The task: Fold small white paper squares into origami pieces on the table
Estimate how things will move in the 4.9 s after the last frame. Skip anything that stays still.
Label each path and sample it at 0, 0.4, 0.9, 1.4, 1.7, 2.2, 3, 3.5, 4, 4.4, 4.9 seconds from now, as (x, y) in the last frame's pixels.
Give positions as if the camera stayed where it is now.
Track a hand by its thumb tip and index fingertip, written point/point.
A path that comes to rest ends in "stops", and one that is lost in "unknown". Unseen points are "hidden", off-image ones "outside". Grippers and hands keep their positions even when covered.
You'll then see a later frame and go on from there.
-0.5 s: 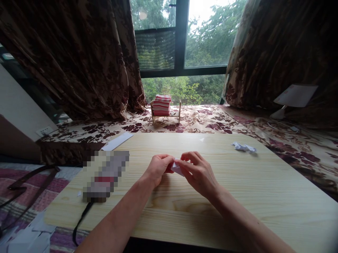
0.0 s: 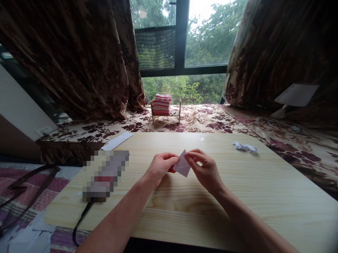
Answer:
small folded white paper square: (182, 164) (180, 167) (177, 165) (180, 163) (180, 161) (185, 161) (186, 157) stops
right hand: (187, 157)/(182, 158) (185, 161)/(179, 160) (181, 166)/(174, 164) (184, 164)/(176, 162) (184, 160)/(179, 157) (186, 154)/(184, 162) (189, 152)/(187, 159) (188, 152)/(186, 158) (188, 153)/(186, 159) (187, 153)/(184, 160) (189, 151)/(186, 157)

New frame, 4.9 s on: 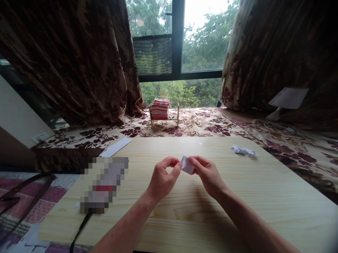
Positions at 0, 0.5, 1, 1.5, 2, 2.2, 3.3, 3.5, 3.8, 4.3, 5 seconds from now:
small folded white paper square: (187, 165) (183, 166) (183, 169) (185, 171) (184, 170) (184, 171) (185, 172) (184, 171) (185, 168) (187, 169) (189, 169)
left hand: (181, 164)/(182, 167) (179, 167)/(182, 171) (181, 169)/(183, 173) (183, 170)/(183, 173) (178, 169)/(183, 169) (178, 169)/(184, 171) stops
right hand: (189, 157)/(186, 163) (187, 164)/(182, 160) (186, 169)/(183, 171) (187, 168)/(186, 171) (187, 168)/(186, 171) (188, 169)/(187, 172) (187, 169)/(186, 173) (190, 168)/(186, 167) (185, 165)/(183, 165) (185, 165)/(187, 170) (188, 160)/(187, 168)

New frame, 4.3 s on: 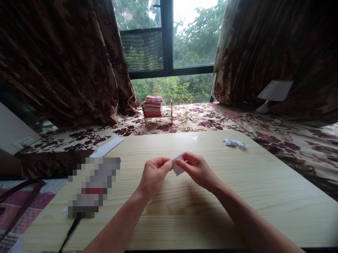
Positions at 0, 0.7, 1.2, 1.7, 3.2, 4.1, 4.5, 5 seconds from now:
right hand: (175, 161)/(178, 166) (178, 156)/(178, 164) (179, 158)/(178, 164) (179, 163)/(175, 156) (176, 162)/(178, 167) (180, 156)/(182, 165) (183, 151)/(182, 163) (179, 157)/(181, 162)

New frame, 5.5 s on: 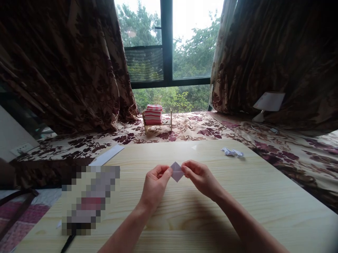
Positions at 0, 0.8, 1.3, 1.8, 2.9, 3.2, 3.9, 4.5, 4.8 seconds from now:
small folded white paper square: (176, 171) (178, 181) (184, 177) (186, 173) (188, 176) (188, 172) (186, 171) (182, 169) (180, 165)
left hand: (173, 168)/(173, 170) (175, 170)/(174, 176) (181, 170)/(179, 175) (182, 169)/(181, 179) (185, 176)/(180, 185) (185, 173)/(181, 183) (188, 174)/(186, 184) (184, 173)/(182, 183) (184, 169)/(183, 179)
right hand: (181, 167)/(182, 174) (177, 171)/(180, 178) (183, 170)/(186, 179) (186, 166)/(189, 176) (186, 164)/(188, 175) (191, 156)/(193, 172) (186, 161)/(195, 174) (183, 163)/(188, 177) (182, 165)/(184, 176)

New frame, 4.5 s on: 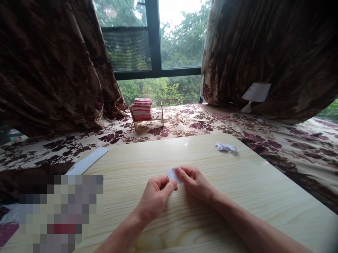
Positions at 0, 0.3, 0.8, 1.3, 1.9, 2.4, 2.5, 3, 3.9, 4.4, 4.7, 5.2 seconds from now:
left hand: (177, 181)/(175, 192) (177, 177)/(176, 187) (178, 176)/(179, 183) (175, 178)/(176, 186) (174, 176)/(177, 184) (173, 179)/(174, 188) (174, 180)/(174, 190) (174, 176)/(171, 187) (171, 176)/(171, 185) (176, 182)/(172, 192) (175, 178)/(174, 188) (173, 174)/(174, 180)
right hand: (176, 169)/(181, 184) (174, 172)/(176, 184) (175, 170)/(181, 182) (174, 170)/(179, 182) (172, 174)/(173, 182) (180, 162)/(181, 173) (180, 163)/(181, 174) (173, 173)/(176, 183) (175, 170)/(174, 179) (176, 168)/(173, 173) (178, 164)/(175, 176) (175, 167)/(180, 180)

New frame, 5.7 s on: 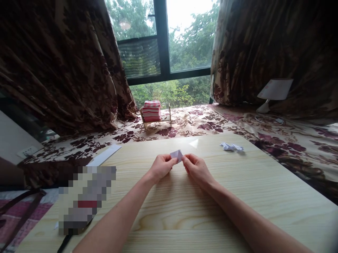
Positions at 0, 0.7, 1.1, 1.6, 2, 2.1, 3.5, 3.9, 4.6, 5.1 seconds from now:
small folded white paper square: (176, 156) (183, 159) (182, 161) (176, 172) (176, 178) (176, 181) (170, 174) (169, 172) (170, 176) (168, 178)
left hand: (180, 159)/(176, 166) (165, 112)/(169, 119) (159, 149)/(163, 150) (171, 168)/(173, 176) (171, 174)/(167, 185) (174, 175)/(169, 187) (172, 169)/(176, 175) (169, 170)/(175, 174) (172, 171)/(178, 176) (174, 176)/(173, 185)
right hand: (181, 156)/(182, 164) (185, 154)/(183, 158) (183, 156)/(183, 160) (175, 165)/(175, 171) (173, 167)/(176, 178) (172, 169)/(175, 180) (175, 169)/(172, 163) (176, 169)/(172, 169) (176, 173)/(173, 171) (174, 174)/(169, 176)

